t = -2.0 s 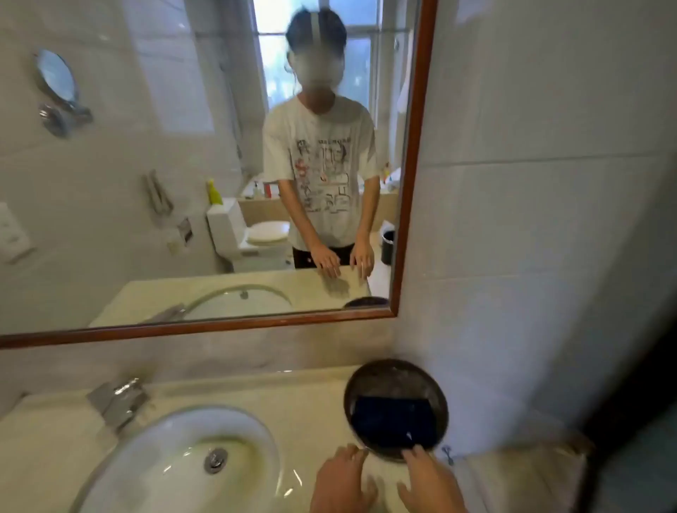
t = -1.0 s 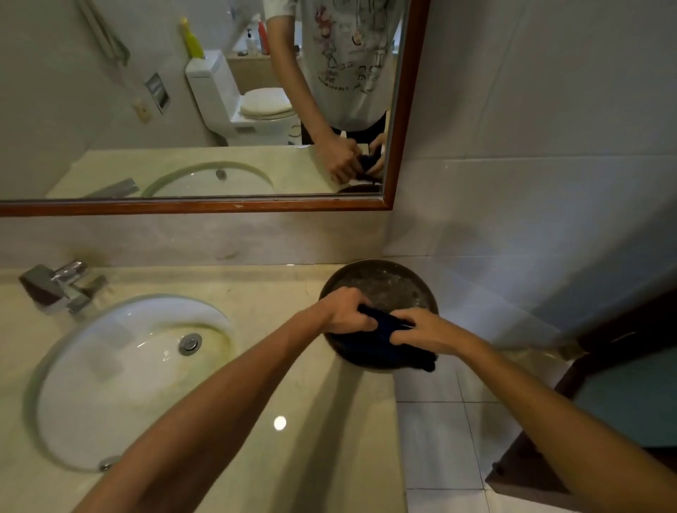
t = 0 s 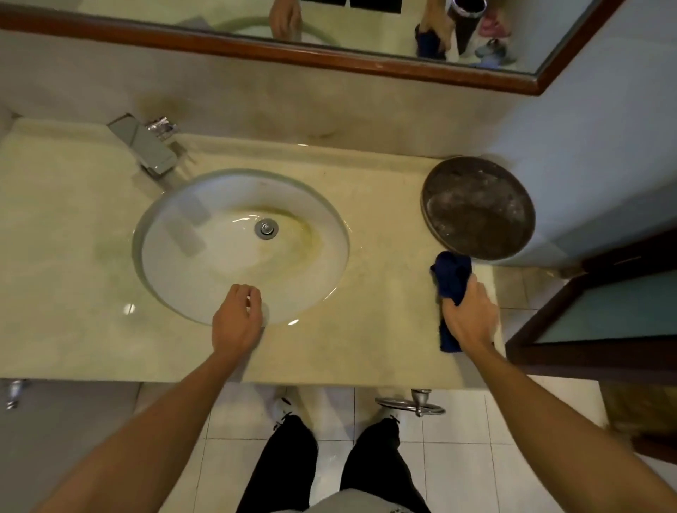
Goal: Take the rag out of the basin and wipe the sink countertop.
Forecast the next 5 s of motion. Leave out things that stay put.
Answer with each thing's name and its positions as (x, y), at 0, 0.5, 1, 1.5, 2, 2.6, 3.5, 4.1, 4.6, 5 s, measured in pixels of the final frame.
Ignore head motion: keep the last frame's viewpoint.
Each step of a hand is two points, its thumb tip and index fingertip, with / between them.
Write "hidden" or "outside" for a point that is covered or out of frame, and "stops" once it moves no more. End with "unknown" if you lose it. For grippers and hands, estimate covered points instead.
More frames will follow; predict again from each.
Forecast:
dark blue rag: (454, 296) (313, 260) (497, 286) (482, 337) (292, 315) (389, 265) (336, 163) (326, 164) (366, 154) (368, 175)
left hand: (252, 292)/(259, 302) (250, 290)/(255, 300) (252, 290)/(253, 304) (251, 291)/(253, 309) (204, 256)/(230, 261) (226, 281)/(234, 292) (231, 280)/(233, 288) (228, 282)/(231, 294) (228, 280)/(231, 296) (227, 281)/(229, 300)
right hand: (449, 301)/(465, 288) (310, 267)/(316, 255) (493, 292)/(496, 280) (468, 352)/(484, 331) (276, 328)/(298, 309) (387, 270)/(394, 268) (348, 177)/(345, 160) (336, 173)/(323, 154) (379, 157)/(367, 141) (378, 184)/(375, 165)

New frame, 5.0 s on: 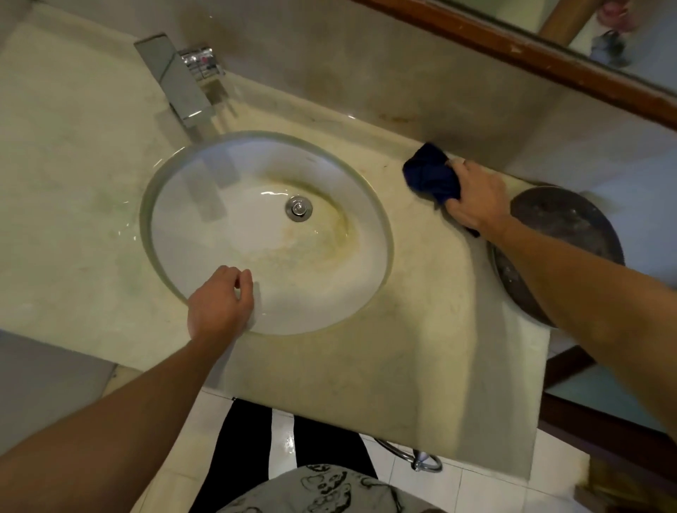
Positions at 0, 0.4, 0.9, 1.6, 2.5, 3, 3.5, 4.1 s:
dark blue rag: (437, 182) (390, 274) (331, 163) (402, 226) (422, 224) (413, 209) (438, 217) (371, 146)
right hand: (446, 199)/(449, 172) (388, 302)/(402, 271) (330, 174)/(333, 156) (395, 220)/(395, 213) (424, 255)/(459, 230) (416, 218)/(424, 196) (431, 193)/(440, 193) (382, 163)/(379, 132)

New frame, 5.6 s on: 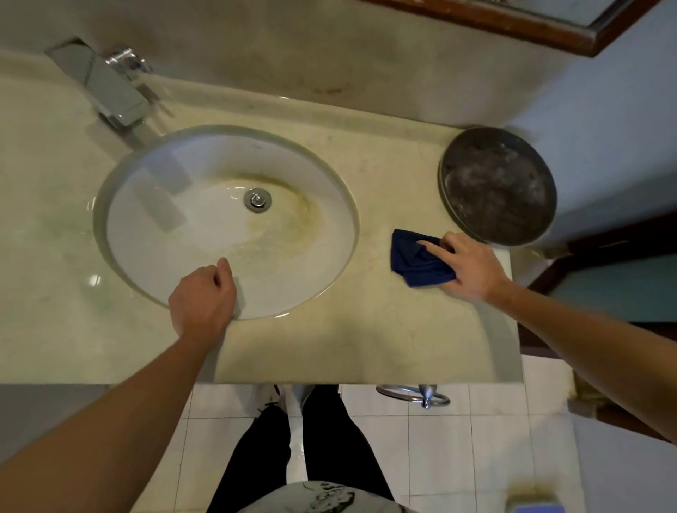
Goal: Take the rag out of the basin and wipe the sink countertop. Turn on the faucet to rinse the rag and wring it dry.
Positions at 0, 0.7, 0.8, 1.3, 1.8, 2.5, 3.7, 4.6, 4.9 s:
dark blue rag: (425, 259) (407, 282) (380, 263) (240, 317) (358, 210) (293, 250) (184, 181) (208, 197) (208, 215)
chrome faucet handle: (130, 62) (130, 62) (130, 62) (130, 62) (130, 62) (130, 62) (130, 56) (145, 58) (145, 58)
left hand: (218, 260)/(220, 297) (221, 258)/(225, 291) (220, 258)/(224, 293) (173, 243)/(208, 255) (200, 256)/(216, 270) (205, 244)/(230, 263) (190, 202)/(182, 184) (217, 207)/(221, 181) (181, 187)/(167, 187)
right hand: (437, 272)/(426, 238) (402, 292)/(423, 273) (378, 274)/(395, 253) (231, 341)/(259, 305) (361, 210)/(360, 218) (290, 237)/(290, 245) (140, 61)/(154, 56) (191, 175)/(182, 194) (189, 203)/(198, 200)

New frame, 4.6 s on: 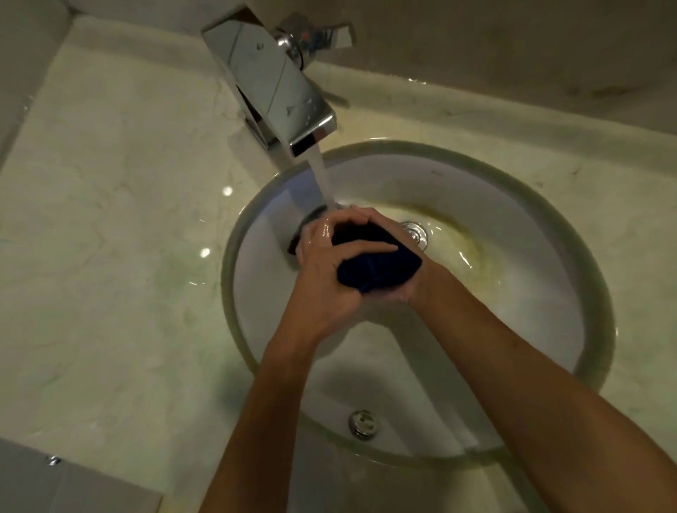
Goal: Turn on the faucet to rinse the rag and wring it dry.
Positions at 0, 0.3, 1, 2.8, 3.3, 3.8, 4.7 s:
dark blue rag: (370, 256) (353, 265) (322, 226) (334, 218) (388, 269) (413, 314) (447, 312)
chrome faucet handle: (326, 38) (326, 38) (326, 38) (326, 38) (312, 45) stops
left hand: (379, 272)/(399, 241) (332, 230)/(309, 221) (347, 212)/(328, 203) (348, 199)/(339, 188) (376, 232)/(393, 189) (404, 198)/(423, 196) (417, 217)/(421, 184)
right hand: (347, 214)/(327, 234) (333, 245)/(339, 237) (324, 278)/(325, 217) (360, 74)/(361, 35) (378, 218)/(368, 244) (420, 323)/(361, 316) (462, 319)/(390, 319)

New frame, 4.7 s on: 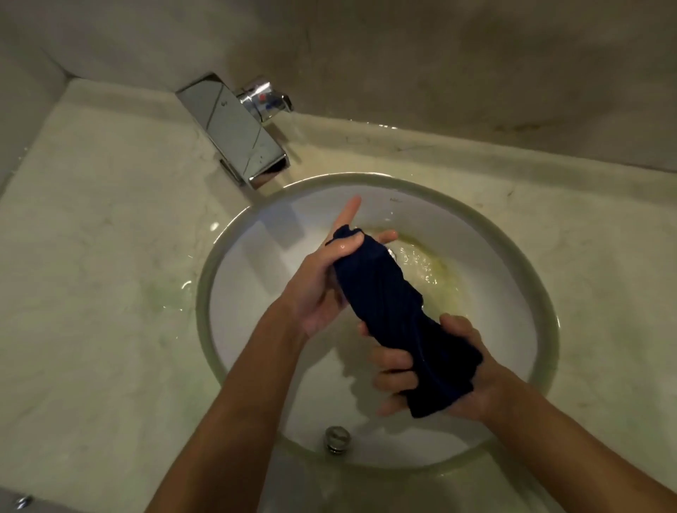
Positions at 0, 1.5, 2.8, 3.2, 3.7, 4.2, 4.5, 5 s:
dark blue rag: (399, 319) (382, 304) (358, 299) (372, 310) (360, 350) (429, 240) (480, 242) (598, 278)
left hand: (368, 236)/(375, 209) (401, 223)/(396, 253) (288, 137)/(373, 157) (386, 218)/(376, 264) (361, 296)/(359, 298) (374, 196)/(393, 232) (423, 227)/(437, 226) (521, 281)/(571, 233)
right hand: (405, 322)/(349, 330) (350, 344)/(369, 345) (363, 379)/(347, 363) (338, 347)/(366, 355) (342, 363)/(354, 370) (453, 298)/(483, 238) (471, 317)/(492, 289) (665, 344)/(671, 142)

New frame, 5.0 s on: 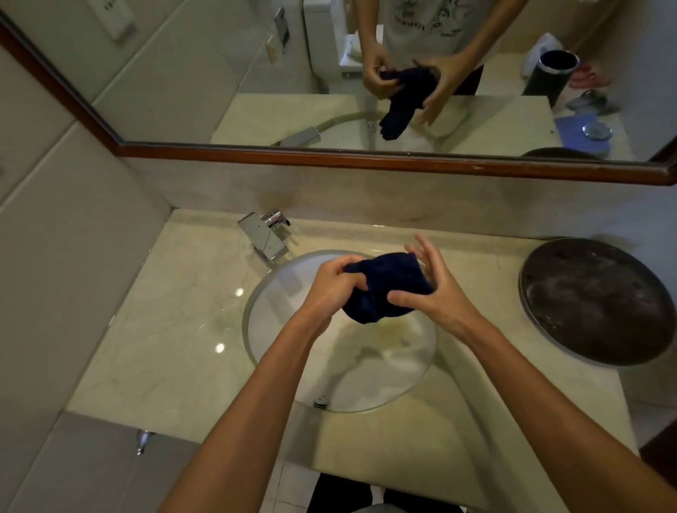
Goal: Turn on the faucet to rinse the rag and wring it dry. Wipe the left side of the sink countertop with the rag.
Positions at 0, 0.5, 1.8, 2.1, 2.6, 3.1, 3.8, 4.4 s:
dark blue rag: (383, 286) (405, 292) (346, 313) (290, 305) (214, 316) (186, 240) (185, 237) (175, 199)
left hand: (363, 289)/(375, 272) (376, 297)/(377, 277) (335, 329)/(324, 283) (261, 316)/(264, 307) (190, 302)/(198, 302) (169, 261)/(163, 238) (182, 239)/(181, 240) (163, 222)/(161, 213)
right hand: (385, 300)/(406, 241) (406, 265)/(398, 258) (353, 335)/(353, 278) (305, 311)/(304, 279) (221, 306)/(239, 302) (217, 216)/(235, 197) (235, 243)/(251, 214) (240, 240)/(252, 213)

